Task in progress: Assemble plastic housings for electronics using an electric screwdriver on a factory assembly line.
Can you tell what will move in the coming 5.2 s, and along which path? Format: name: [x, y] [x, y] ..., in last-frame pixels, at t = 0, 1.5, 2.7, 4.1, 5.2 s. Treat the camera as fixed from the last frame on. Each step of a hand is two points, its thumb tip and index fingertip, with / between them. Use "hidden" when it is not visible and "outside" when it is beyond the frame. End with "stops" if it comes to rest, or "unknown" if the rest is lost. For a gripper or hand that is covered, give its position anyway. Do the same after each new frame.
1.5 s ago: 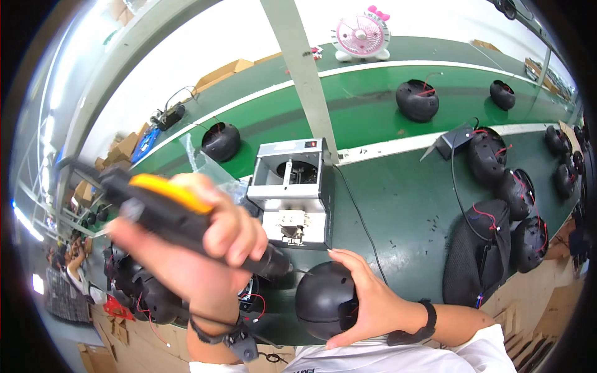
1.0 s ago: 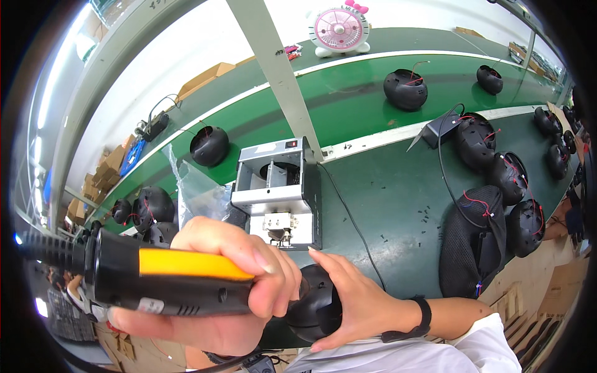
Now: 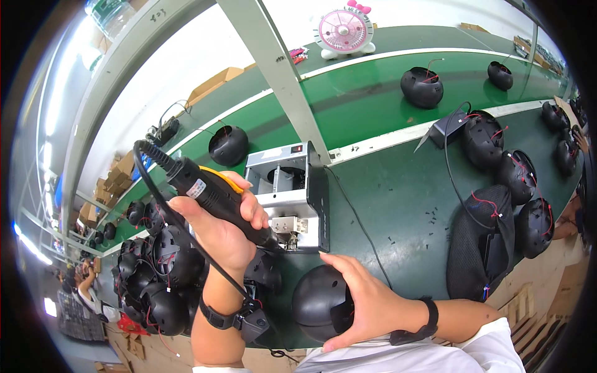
black and yellow electric screwdriver: [219, 199] [177, 263] [248, 237] [192, 257] [273, 243]
round black plastic housing: [324, 302] [310, 308] [325, 306] [318, 299] [326, 305]
left hand: [160, 207]/[240, 186] [137, 316]/[229, 225] [148, 218]/[301, 215] [118, 212]/[196, 205] [225, 203]/[305, 279]
right hand: [328, 345]/[326, 255] [333, 336]/[324, 249] [336, 332]/[313, 257] [330, 330]/[311, 252] [328, 335]/[314, 264]

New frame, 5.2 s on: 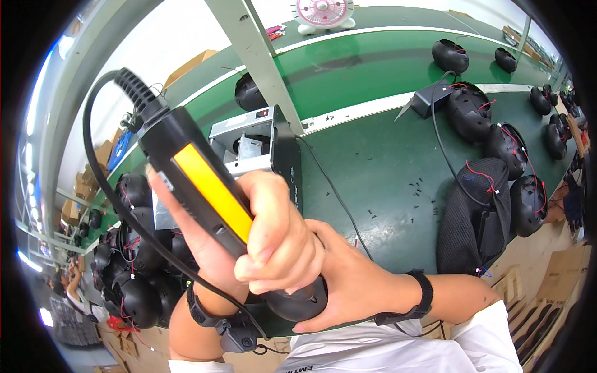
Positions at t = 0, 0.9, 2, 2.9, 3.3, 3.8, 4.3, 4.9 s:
black and yellow electric screwdriver: [213, 200] [124, 217] [187, 232] [186, 273] [114, 201] [128, 238] [118, 335] [224, 262]
round black plastic housing: [297, 287] [281, 277] [261, 293] [375, 59] stops
round black plastic housing: [251, 92] [251, 92] [251, 92] [251, 92] [281, 69] [343, 287] [316, 292] [306, 277]
left hand: [159, 152]/[257, 250] [62, 188]/[117, 161] [142, 221]/[200, 234] [151, 291]/[241, 269] [79, 235]/[155, 168] [78, 242]/[151, 202] unknown
right hand: [306, 322]/[285, 240] [314, 318]/[288, 247] [311, 323]/[285, 268] [331, 62]/[332, 43] [307, 82]/[322, 43] [355, 332]/[354, 231] [311, 335]/[329, 247] [313, 297]/[328, 221]

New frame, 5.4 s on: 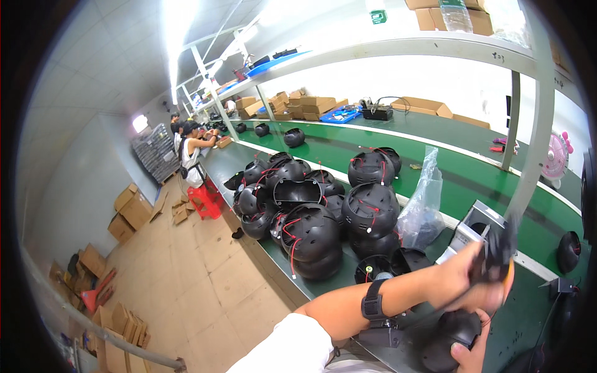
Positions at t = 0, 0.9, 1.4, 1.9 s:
black and yellow electric screwdriver: [492, 266] [510, 263] [480, 272] [481, 313]
round black plastic housing: [452, 339] [437, 334] [450, 329] hidden
left hand: [495, 305]/[498, 288] [504, 226]/[523, 250] [467, 296]/[499, 293] [464, 341]/[490, 319]
right hand: [454, 345]/[476, 311] [416, 350]/[461, 314] [422, 341]/[464, 308] [436, 345]/[466, 313]

